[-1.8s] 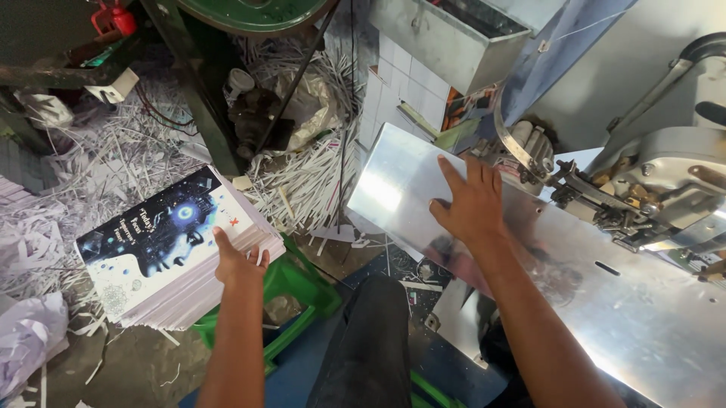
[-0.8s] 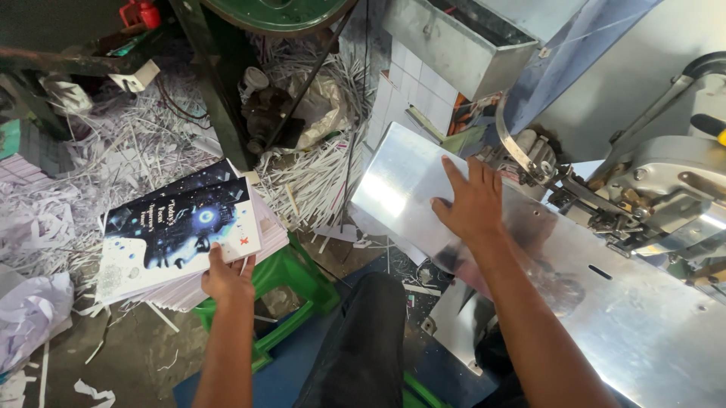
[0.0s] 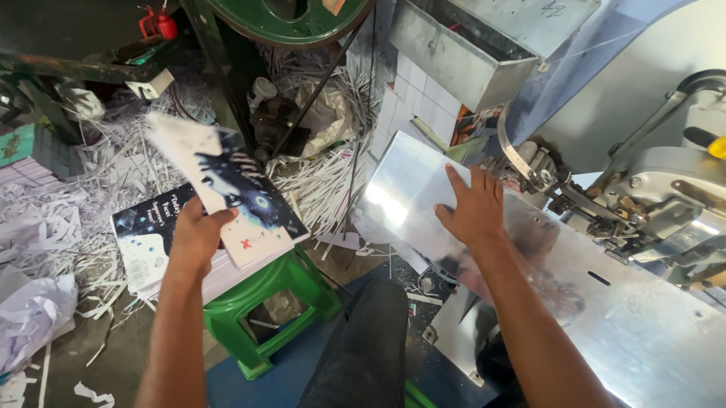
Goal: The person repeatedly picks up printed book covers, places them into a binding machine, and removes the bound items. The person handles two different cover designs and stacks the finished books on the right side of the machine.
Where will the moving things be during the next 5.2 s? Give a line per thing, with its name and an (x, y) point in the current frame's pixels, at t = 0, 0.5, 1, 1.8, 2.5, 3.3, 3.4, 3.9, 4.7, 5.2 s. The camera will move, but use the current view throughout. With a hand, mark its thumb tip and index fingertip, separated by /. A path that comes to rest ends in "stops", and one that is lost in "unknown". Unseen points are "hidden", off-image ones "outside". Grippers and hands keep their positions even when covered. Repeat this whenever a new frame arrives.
black and white notebook with blue face cover: (230, 190) (289, 203) (357, 198) (420, 188) (397, 182) (364, 154) (362, 151) (387, 141) (427, 202) (441, 211)
left hand: (231, 213)/(231, 203) (250, 208)/(242, 197) (314, 169)/(319, 156) (376, 153)/(383, 145) (334, 193)/(336, 174) (297, 162)/(301, 148) (294, 152)/(300, 139) (309, 74)/(330, 105) (401, 142)/(395, 136) (413, 150)/(394, 152)
right hand: (437, 207)/(450, 166) (437, 210)/(455, 171) (420, 230)/(416, 214) (463, 220)/(458, 214) (456, 216)/(449, 210) (430, 241)/(423, 214) (421, 242)/(414, 222) (442, 199)/(432, 187) (501, 202)/(502, 221) (517, 209)/(516, 226)

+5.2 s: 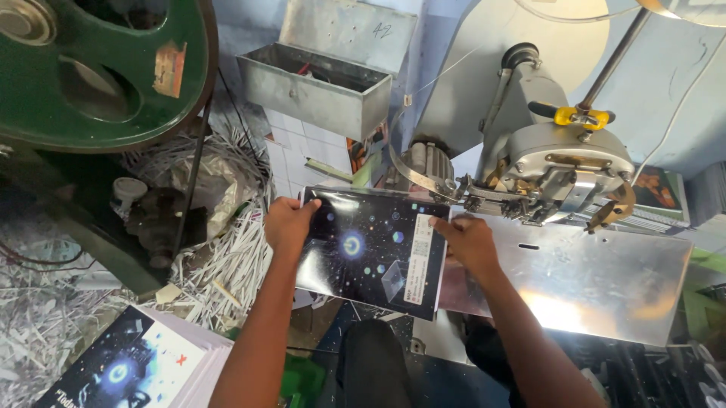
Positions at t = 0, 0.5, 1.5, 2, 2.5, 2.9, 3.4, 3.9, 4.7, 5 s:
black and white notebook with blue face cover: (371, 250) (402, 255) (463, 265) (476, 265) (481, 266) (484, 265) (498, 269) (528, 273) (538, 275) (560, 277)
left hand: (318, 203)/(301, 211) (349, 206)/(337, 220) (410, 215)/(390, 222) (424, 218)/(405, 225) (426, 221)/(407, 227) (428, 221)/(405, 222) (437, 236)/(438, 218) (468, 239)/(469, 223) (478, 241)/(479, 223) (492, 252)/(497, 225)
right hand: (434, 221)/(440, 235) (466, 226)/(476, 246) (534, 239)/(544, 261) (546, 246)/(559, 219) (552, 249)/(561, 223) (554, 248)/(563, 223) (567, 253)/(581, 236) (599, 254)/(610, 228) (605, 251)/(616, 228) (561, 248)/(561, 221)

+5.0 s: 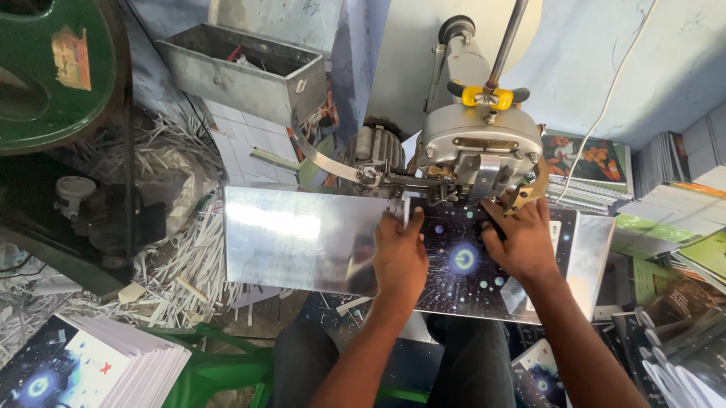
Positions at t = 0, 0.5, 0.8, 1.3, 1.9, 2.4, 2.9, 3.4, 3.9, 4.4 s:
black and white notebook with blue face cover: (484, 261) (508, 263) (513, 263) (516, 266) (538, 264) (629, 267) (708, 245) (592, 263) (586, 271) (722, 288)
left hand: (418, 239)/(422, 211) (437, 249)/(442, 212) (442, 250)/(447, 213) (443, 252)/(449, 214) (477, 269)/(476, 243) (603, 240)/(584, 273) (628, 226)/(637, 238) (538, 249)/(542, 258) (527, 241)/(526, 242) (541, 247)/(543, 247)
right hand: (487, 230)/(487, 202) (486, 228)/(489, 202) (490, 228)/(495, 204) (494, 229)/(499, 206) (549, 244)/(550, 189) (640, 258)/(645, 241) (701, 292)/(698, 267) (636, 326)/(683, 322) (611, 342)/(599, 329) (708, 360)/(705, 351)

